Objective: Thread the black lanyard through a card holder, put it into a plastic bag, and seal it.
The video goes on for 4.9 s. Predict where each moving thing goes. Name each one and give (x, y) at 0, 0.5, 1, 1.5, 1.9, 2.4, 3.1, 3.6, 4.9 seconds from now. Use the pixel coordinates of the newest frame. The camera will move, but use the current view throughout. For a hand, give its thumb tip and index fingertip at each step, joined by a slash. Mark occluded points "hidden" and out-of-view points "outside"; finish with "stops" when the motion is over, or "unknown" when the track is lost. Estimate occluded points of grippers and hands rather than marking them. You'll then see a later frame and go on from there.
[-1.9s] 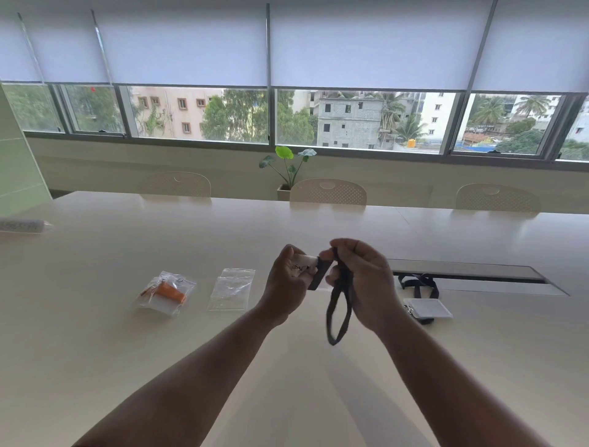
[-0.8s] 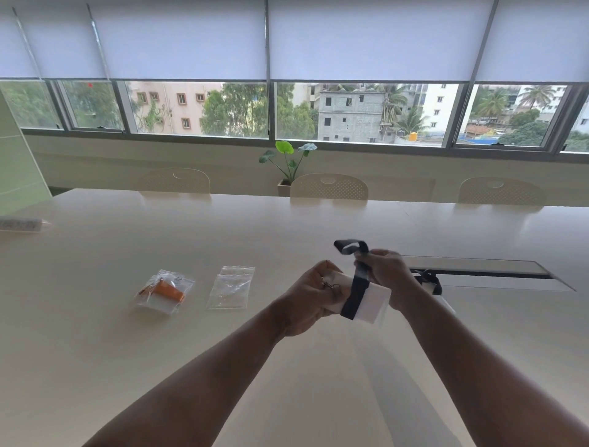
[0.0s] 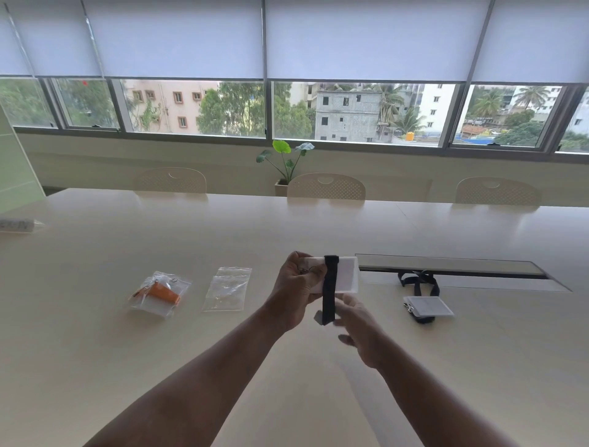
clear card holder with black lanyard: (331, 275) (327, 271) (323, 288) (342, 306) (347, 313) (348, 303) (330, 288) (352, 308) (377, 322)
left hand: (326, 269)/(316, 266) (320, 266)/(310, 265) (318, 279)/(311, 277) (337, 293)/(330, 289) (343, 302)/(334, 294) (343, 295)/(336, 287) (324, 282)/(316, 282) (343, 309)/(337, 293) (362, 323)/(367, 315)
right hand: (327, 305)/(325, 303) (324, 299)/(317, 303) (334, 288)/(328, 270) (350, 266)/(348, 275) (350, 273)/(349, 278) (349, 295)/(339, 291) (336, 294)/(328, 295) (352, 312)/(352, 312) (378, 317)/(388, 303)

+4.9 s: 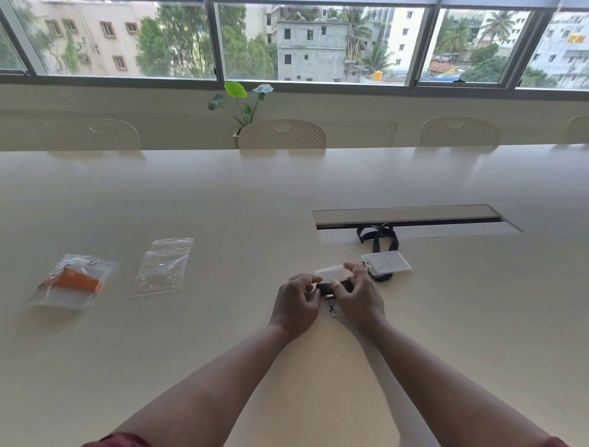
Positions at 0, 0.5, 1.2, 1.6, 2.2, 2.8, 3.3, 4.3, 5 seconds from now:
clear plastic zip bag: (162, 270) (162, 270) (162, 270) (162, 270) (162, 270) (160, 270) (191, 285) (246, 281) (242, 291)
left hand: (316, 291)/(321, 282) (315, 291)/(322, 283) (315, 290)/(320, 282) (315, 289)/(318, 279) (195, 294)/(197, 282) (157, 286)/(152, 286) (157, 279)/(163, 276) (218, 280)/(210, 270) (221, 288)/(206, 269)
right hand: (333, 282)/(344, 265) (335, 284)/(341, 274) (341, 288)/(339, 279) (343, 285)/(340, 280) (239, 289)/(238, 281) (220, 283)/(218, 281) (234, 264)/(238, 260) (260, 290)/(274, 275) (263, 286)/(259, 290)

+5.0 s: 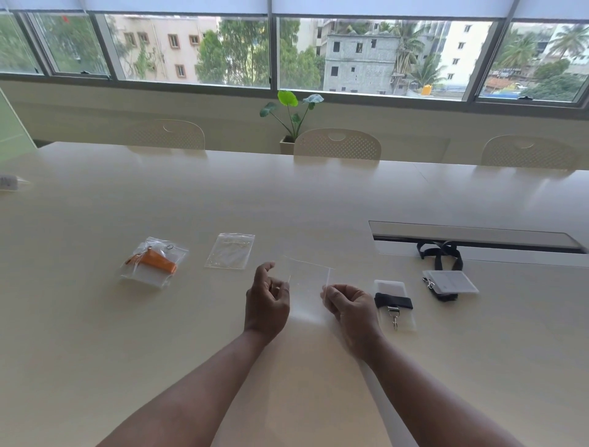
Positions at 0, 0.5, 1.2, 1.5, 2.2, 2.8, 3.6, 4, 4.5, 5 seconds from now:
clear plastic zip bag: (304, 290) (303, 284) (315, 288) (302, 287) (307, 299) (309, 306) (308, 306) (307, 306) (310, 299) (309, 293)
left hand: (287, 284)/(273, 265) (322, 308)/(316, 289) (309, 297)/(303, 303) (311, 302)/(299, 310) (305, 294)/(295, 308) (310, 297)/(310, 313) (307, 294)/(314, 310) (307, 297)/(310, 311) (307, 298)/(306, 313) (304, 298)/(293, 311)
right hand: (327, 289)/(324, 292) (319, 294)/(321, 298) (315, 298)/(315, 303) (314, 299)/(317, 308) (311, 303)/(317, 313) (310, 295)/(310, 310) (310, 300)/(308, 310) (310, 302)/(310, 312) (314, 303)/(323, 315) (315, 303)/(327, 315)

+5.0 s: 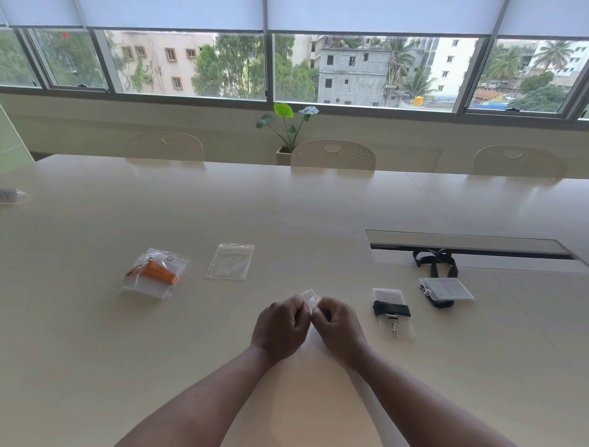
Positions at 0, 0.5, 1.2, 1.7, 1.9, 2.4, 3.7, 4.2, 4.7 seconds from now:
clear plastic zip bag: (309, 302) (309, 288) (313, 288) (307, 279) (314, 284) (308, 288) (310, 301) (309, 298) (299, 301)
left hand: (304, 306)/(294, 320) (302, 298)/(297, 309) (299, 305)/(294, 311) (307, 305)/(296, 311) (297, 309)/(290, 310) (305, 313)/(298, 312) (286, 290)/(283, 303) (285, 285)/(282, 292) (279, 287)/(276, 291)
right hand: (315, 311)/(327, 324) (320, 307)/(321, 316) (324, 309)/(326, 315) (315, 309)/(326, 323) (324, 309)/(331, 319) (318, 312)/(328, 322) (333, 303)/(337, 297) (325, 311)/(325, 298) (319, 322)/(321, 295)

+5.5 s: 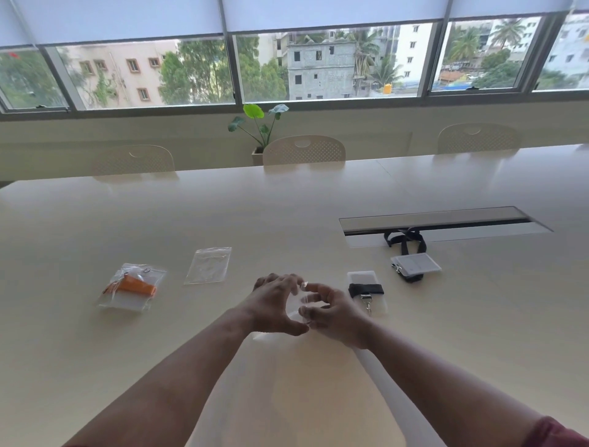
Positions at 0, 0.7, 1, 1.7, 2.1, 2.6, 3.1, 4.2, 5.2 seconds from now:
clear card holder with black lanyard: (366, 290) (363, 289) (361, 289) (354, 288) (350, 282) (349, 279) (368, 263) (344, 289) (332, 305)
clear plastic zip bag: (296, 307) (333, 287) (333, 289) (326, 298) (326, 299) (327, 296) (323, 288) (325, 297) (327, 309)
left hand: (307, 327)/(302, 283) (359, 288)/(346, 290) (355, 274)/(349, 282) (343, 271)/(358, 285) (340, 270)/(354, 282) (342, 272)/(359, 283) (344, 293)/(329, 271) (339, 321)/(326, 276) (340, 335)/(327, 288)
right hand: (299, 311)/(300, 291) (377, 284)/(389, 275) (372, 285)/(380, 278) (362, 286)/(362, 276) (355, 276)/(368, 276) (352, 279)/(360, 278) (373, 261)/(388, 255) (348, 281)/(351, 270) (340, 300)/(337, 291)

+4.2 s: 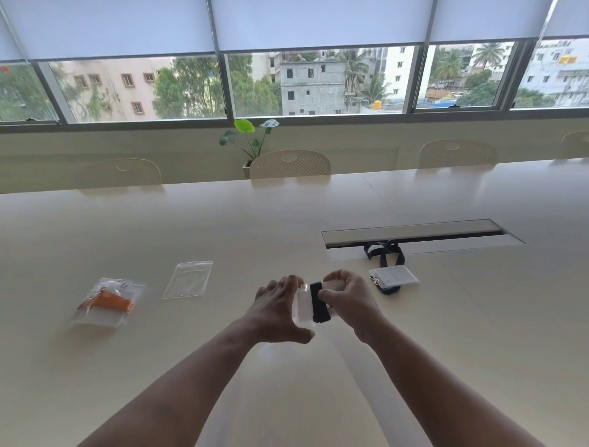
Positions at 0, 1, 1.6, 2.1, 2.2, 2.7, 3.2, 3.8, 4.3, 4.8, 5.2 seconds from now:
clear card holder with black lanyard: (318, 302) (307, 318) (306, 321) (279, 340) (274, 344) (275, 342) (267, 345) stops
clear plastic zip bag: (300, 311) (302, 323) (294, 333) (281, 339) (275, 343) (277, 341) (269, 344) (268, 345) (269, 343) (272, 346) (272, 347)
left hand: (313, 335)/(302, 289) (314, 348)/(302, 301) (325, 344)/(308, 303) (290, 309)/(285, 307) (282, 310)/(280, 314) (277, 304)/(276, 310) (274, 303)/(275, 310) (274, 304)/(274, 311) (270, 299)/(271, 308) (275, 302)/(274, 310) (275, 303)/(275, 311)
right hand: (322, 294)/(325, 283) (315, 313)/(312, 305) (306, 324)/(304, 314) (293, 319)/(291, 322) (289, 326)/(284, 326) (290, 308)/(287, 317) (289, 330)/(288, 335) (287, 335)/(289, 338) (293, 328)/(297, 330) (282, 316)/(285, 320) (282, 314)/(283, 318)

